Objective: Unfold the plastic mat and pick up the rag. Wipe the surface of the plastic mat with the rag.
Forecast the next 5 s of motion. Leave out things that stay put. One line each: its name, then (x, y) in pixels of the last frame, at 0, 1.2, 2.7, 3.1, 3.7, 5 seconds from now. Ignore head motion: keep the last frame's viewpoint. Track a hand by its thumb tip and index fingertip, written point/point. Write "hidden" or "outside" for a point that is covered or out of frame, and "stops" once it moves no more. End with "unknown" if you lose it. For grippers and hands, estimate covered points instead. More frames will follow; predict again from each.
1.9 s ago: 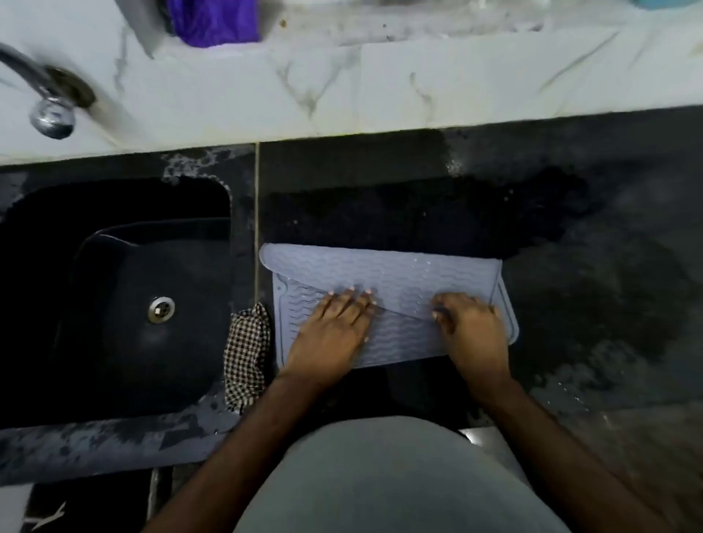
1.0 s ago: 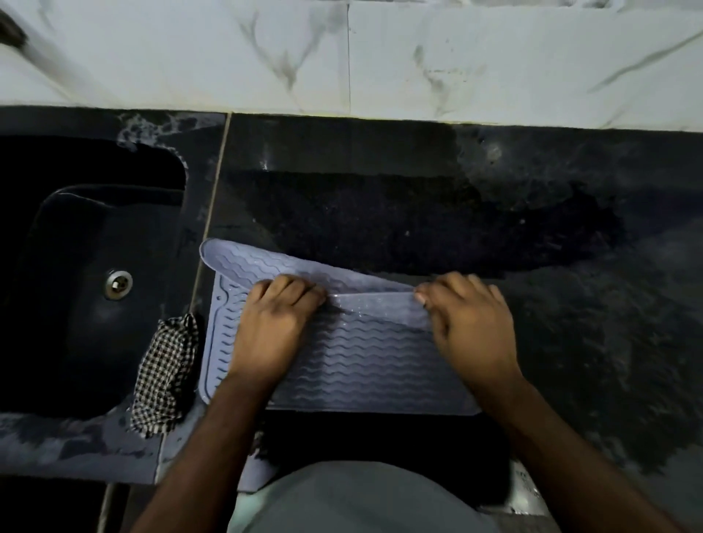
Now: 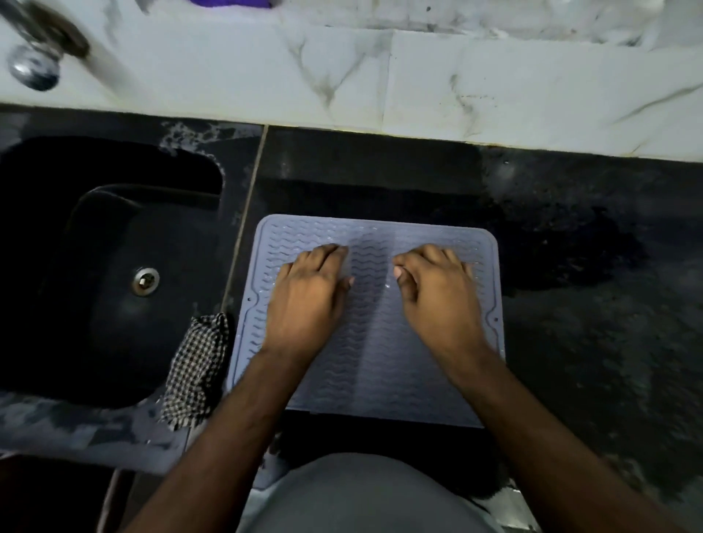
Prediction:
black and white checkered rag: (197, 369) (190, 354) (235, 313) (248, 330) (259, 315) (278, 232)
left hand: (347, 279)/(340, 248) (183, 336)/(176, 327) (207, 264)/(214, 266) (224, 285)/(243, 274) (230, 275)/(223, 264) (253, 252)/(255, 237)
right hand: (404, 272)/(396, 263) (183, 342)/(220, 321) (267, 285)/(277, 270) (255, 305)/(250, 301) (257, 299)/(278, 276) (272, 238)/(271, 221)

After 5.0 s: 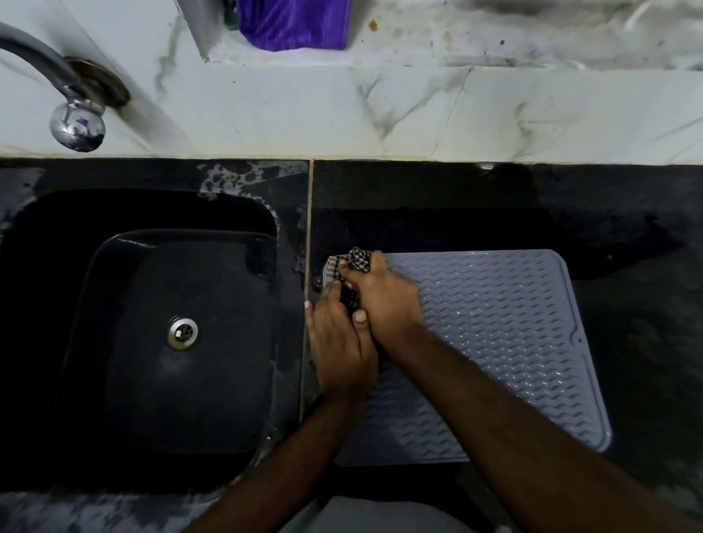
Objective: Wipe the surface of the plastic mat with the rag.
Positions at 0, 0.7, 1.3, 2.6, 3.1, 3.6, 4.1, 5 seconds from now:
black and white checkered rag: (351, 273) (384, 275) (444, 287) (537, 296) (607, 301) (590, 289) (458, 282) (371, 265)
left hand: (353, 305)/(337, 283) (379, 309)/(359, 277) (397, 312)/(363, 275) (476, 370)/(465, 284) (462, 359)/(462, 277) (469, 363)/(454, 285) (399, 276)/(392, 272) (374, 302)/(359, 281)
right hand: (352, 281)/(344, 262) (387, 297)/(379, 258) (462, 297)/(448, 261) (566, 298)/(547, 268) (637, 301)/(631, 278) (604, 267)/(653, 216) (466, 256)/(473, 222) (354, 271)/(369, 264)

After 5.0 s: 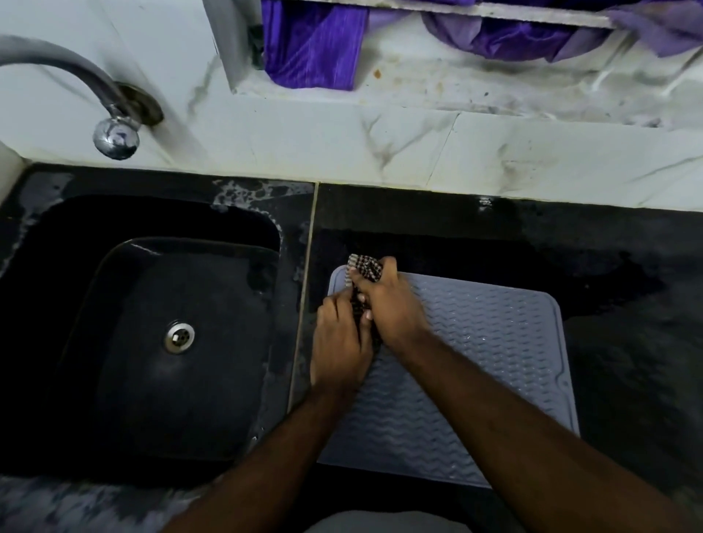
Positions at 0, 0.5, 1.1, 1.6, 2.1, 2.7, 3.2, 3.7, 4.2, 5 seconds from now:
black and white checkered rag: (364, 277) (448, 300) (446, 298) (511, 311) (559, 324) (515, 336) (363, 321) (360, 305) (360, 299) (401, 299)
left hand: (364, 311)/(352, 292) (378, 315)/(352, 293) (468, 379)/(430, 297) (494, 378)/(432, 297) (494, 378)/(433, 299) (456, 354)/(416, 297) (329, 321)/(337, 306) (349, 317)/(352, 316) (362, 326)/(345, 289) (371, 328)/(350, 288)
right hand: (347, 281)/(361, 276) (453, 318)/(444, 284) (454, 307)/(443, 284) (526, 326)/(511, 301) (570, 346)/(564, 318) (510, 306)/(510, 290) (375, 290)/(368, 276) (358, 310)/(362, 280) (355, 323)/(348, 287) (388, 310)/(376, 284)

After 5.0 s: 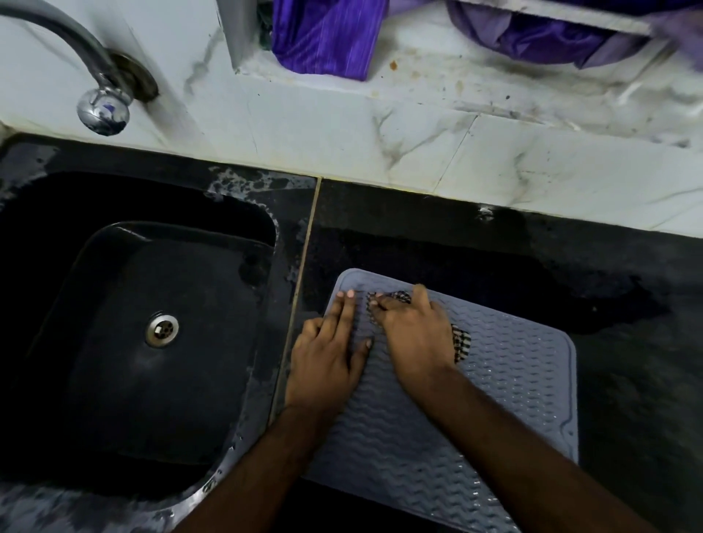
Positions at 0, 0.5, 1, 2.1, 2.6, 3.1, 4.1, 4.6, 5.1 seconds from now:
black and white checkered rag: (400, 308) (444, 327) (436, 333) (514, 347) (530, 353) (584, 369) (458, 392) (357, 381) (358, 352)
left hand: (366, 336)/(346, 292) (368, 340)/(344, 298) (379, 349)/(379, 300) (459, 428)/(417, 315) (513, 439)/(470, 325) (511, 438)/(471, 325) (421, 371)/(399, 317) (324, 345)/(332, 325) (336, 329)/(342, 323)
right hand: (385, 318)/(374, 289) (436, 347)/(421, 318) (407, 359)/(409, 320) (508, 356)/(488, 325) (512, 353)/(498, 333) (583, 370)/(559, 352) (454, 349)/(450, 330) (358, 342)/(349, 325) (343, 365)/(354, 321)

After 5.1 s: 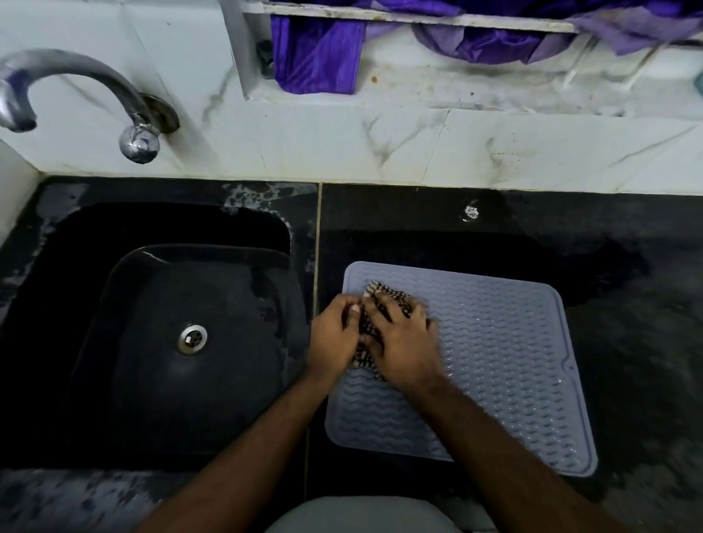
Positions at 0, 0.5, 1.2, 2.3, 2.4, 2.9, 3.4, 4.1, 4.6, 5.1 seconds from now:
black and white checkered rag: (376, 321) (362, 315) (376, 321) (407, 332) (408, 332) (425, 333) (421, 327) (463, 333) (463, 334) (499, 335)
left hand: (354, 303)/(359, 299) (351, 315)/(348, 297) (366, 321)/(360, 298) (379, 346)/(357, 321) (379, 347)/(357, 323) (379, 346)/(357, 321) (436, 352)/(399, 298) (457, 362)/(396, 301) (471, 374)/(435, 295) (475, 374)/(435, 295)
right hand: (365, 334)/(368, 295) (355, 315)/(345, 294) (369, 308)/(361, 291) (404, 324)/(388, 307) (402, 321)/(388, 307) (425, 325)/(408, 308) (415, 332)/(404, 307) (464, 336)/(447, 306) (459, 344)/(450, 310) (506, 333)/(485, 312)

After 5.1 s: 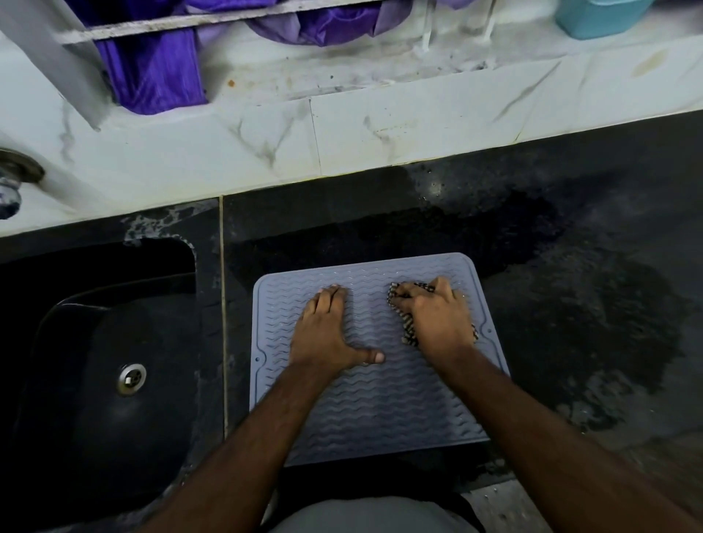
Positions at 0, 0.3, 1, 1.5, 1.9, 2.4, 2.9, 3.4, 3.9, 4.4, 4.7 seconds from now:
black and white checkered rag: (406, 310) (419, 310) (446, 305) (472, 307) (442, 332) (300, 353) (275, 326) (281, 315) (291, 311) (305, 312) (315, 313)
left hand: (385, 354)/(342, 284) (385, 355)/(342, 285) (439, 354)/(398, 271) (439, 353)/(398, 270) (432, 354)/(390, 277) (292, 356)/(248, 299) (285, 374)/(252, 290) (292, 378)/(256, 290) stops
right hand: (411, 308)/(390, 291) (424, 307)/(402, 291) (444, 299)/(430, 290) (480, 302)/(478, 298) (462, 310)/(445, 289) (297, 322)/(275, 303) (267, 366)/(260, 340) (286, 346)/(277, 332) (293, 349)/(290, 331) (313, 339)/(304, 329) (325, 338)/(312, 329)

